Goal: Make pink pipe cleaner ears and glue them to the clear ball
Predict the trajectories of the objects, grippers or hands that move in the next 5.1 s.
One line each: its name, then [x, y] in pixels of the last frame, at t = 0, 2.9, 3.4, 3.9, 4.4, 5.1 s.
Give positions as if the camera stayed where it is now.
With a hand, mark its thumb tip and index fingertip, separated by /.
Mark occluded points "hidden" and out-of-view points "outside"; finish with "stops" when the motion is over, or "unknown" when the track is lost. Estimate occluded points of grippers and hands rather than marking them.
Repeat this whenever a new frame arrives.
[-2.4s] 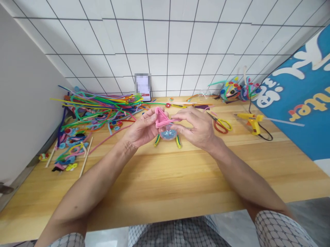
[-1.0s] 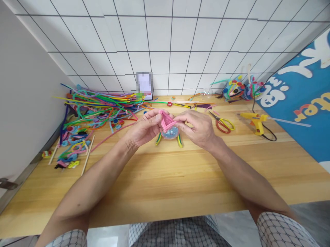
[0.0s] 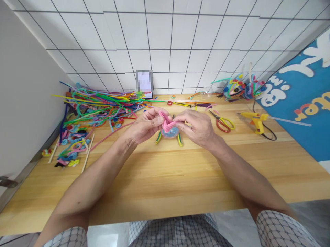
pink pipe cleaner triangle ear: [167, 123] hidden hidden hidden [144, 113] [144, 113]
pink pipe cleaner with triangular bend: hidden [158, 102] [161, 104] [166, 102] [175, 114] [173, 120]
left hand: [165, 118]/[166, 116] [156, 105]/[155, 111] [158, 107]/[158, 112] [162, 106]/[162, 111] [173, 115]/[170, 127] [173, 120]/[170, 124]

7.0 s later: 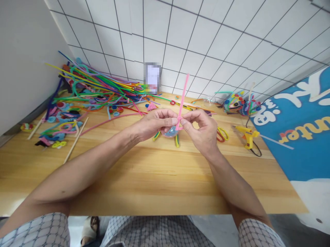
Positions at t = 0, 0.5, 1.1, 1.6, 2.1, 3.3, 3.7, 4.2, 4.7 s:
left hand: [182, 120]/[176, 124] [180, 121]/[175, 124] [175, 123]/[173, 125] [176, 121]/[172, 122] [181, 117]/[173, 119] [182, 116]/[171, 120] [180, 116]/[170, 120] [175, 111]/[170, 118] [178, 115]/[169, 122]
right hand: [182, 120]/[182, 119] [180, 121]/[179, 114] [177, 123]/[179, 118] [179, 118]/[178, 122] [175, 121]/[180, 110] [173, 124]/[173, 115] [174, 123]/[176, 115] [177, 122]/[181, 110] [175, 123]/[180, 109]

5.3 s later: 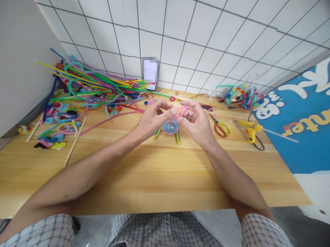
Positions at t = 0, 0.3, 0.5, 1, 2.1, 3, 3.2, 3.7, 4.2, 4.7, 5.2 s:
pink pipe cleaner with triangular bend: [181, 113] [180, 114] [171, 120] [181, 114] [177, 121] [180, 123] [179, 125] [176, 122] [176, 122] [175, 121] [172, 119]
left hand: [178, 111]/[170, 111] [183, 127]/[182, 125] [173, 105]/[170, 113] [119, 60]/[117, 56] [181, 122]/[176, 123] [181, 126]/[176, 127] [179, 126]/[175, 127] [173, 120]/[170, 123] [175, 114]/[171, 117] [177, 114]/[172, 118] [173, 111]/[171, 117]
right hand: [174, 117]/[180, 104] [172, 123]/[174, 105] [170, 126]/[168, 111] [182, 120]/[181, 103] [176, 117]/[176, 114] [178, 116]/[183, 119] [177, 117]/[183, 120] [177, 119]/[177, 121] [176, 123]/[173, 121] [175, 124]/[173, 120] [179, 132]/[182, 114]

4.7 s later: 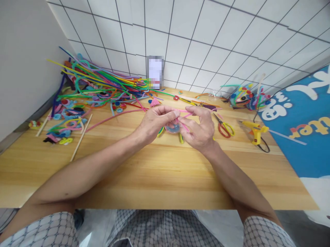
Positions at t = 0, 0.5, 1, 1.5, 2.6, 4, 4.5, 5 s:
pink pipe cleaner with triangular bend: [180, 120] [177, 117] [182, 115] [181, 116] [181, 117] [182, 124] [177, 117] [173, 120]
left hand: [183, 112]/[177, 117] [178, 110]/[176, 116] [180, 106]/[175, 118] [181, 110]/[172, 119] [181, 116]/[178, 121] [185, 122]/[179, 125] [180, 110]/[176, 116] [180, 112]/[175, 114]
right hand: [180, 123]/[177, 119] [185, 131]/[187, 113] [177, 118]/[183, 126] [177, 119]/[181, 126] [186, 115]/[184, 118] [183, 115]/[184, 115] [181, 120]/[177, 120] [179, 123]/[175, 122]

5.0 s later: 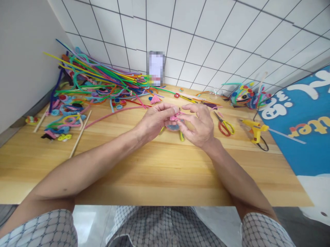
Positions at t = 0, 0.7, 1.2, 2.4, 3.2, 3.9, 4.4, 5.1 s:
pink pipe cleaner with triangular bend: [175, 117] [181, 115] [182, 115] [180, 121] [187, 113] stops
left hand: [181, 109]/[176, 111] [187, 115]/[184, 113] [188, 116]/[183, 114] [185, 118]/[179, 118] [183, 110]/[180, 113] [190, 113]/[180, 118] [184, 108]/[179, 117] [187, 113]/[178, 116]
right hand: [180, 121]/[176, 119] [186, 114]/[186, 117] [187, 115]/[187, 117] [184, 117]/[180, 116] [177, 117]/[180, 120] [177, 118]/[178, 121] [179, 117]/[179, 120] [182, 114]/[180, 116]

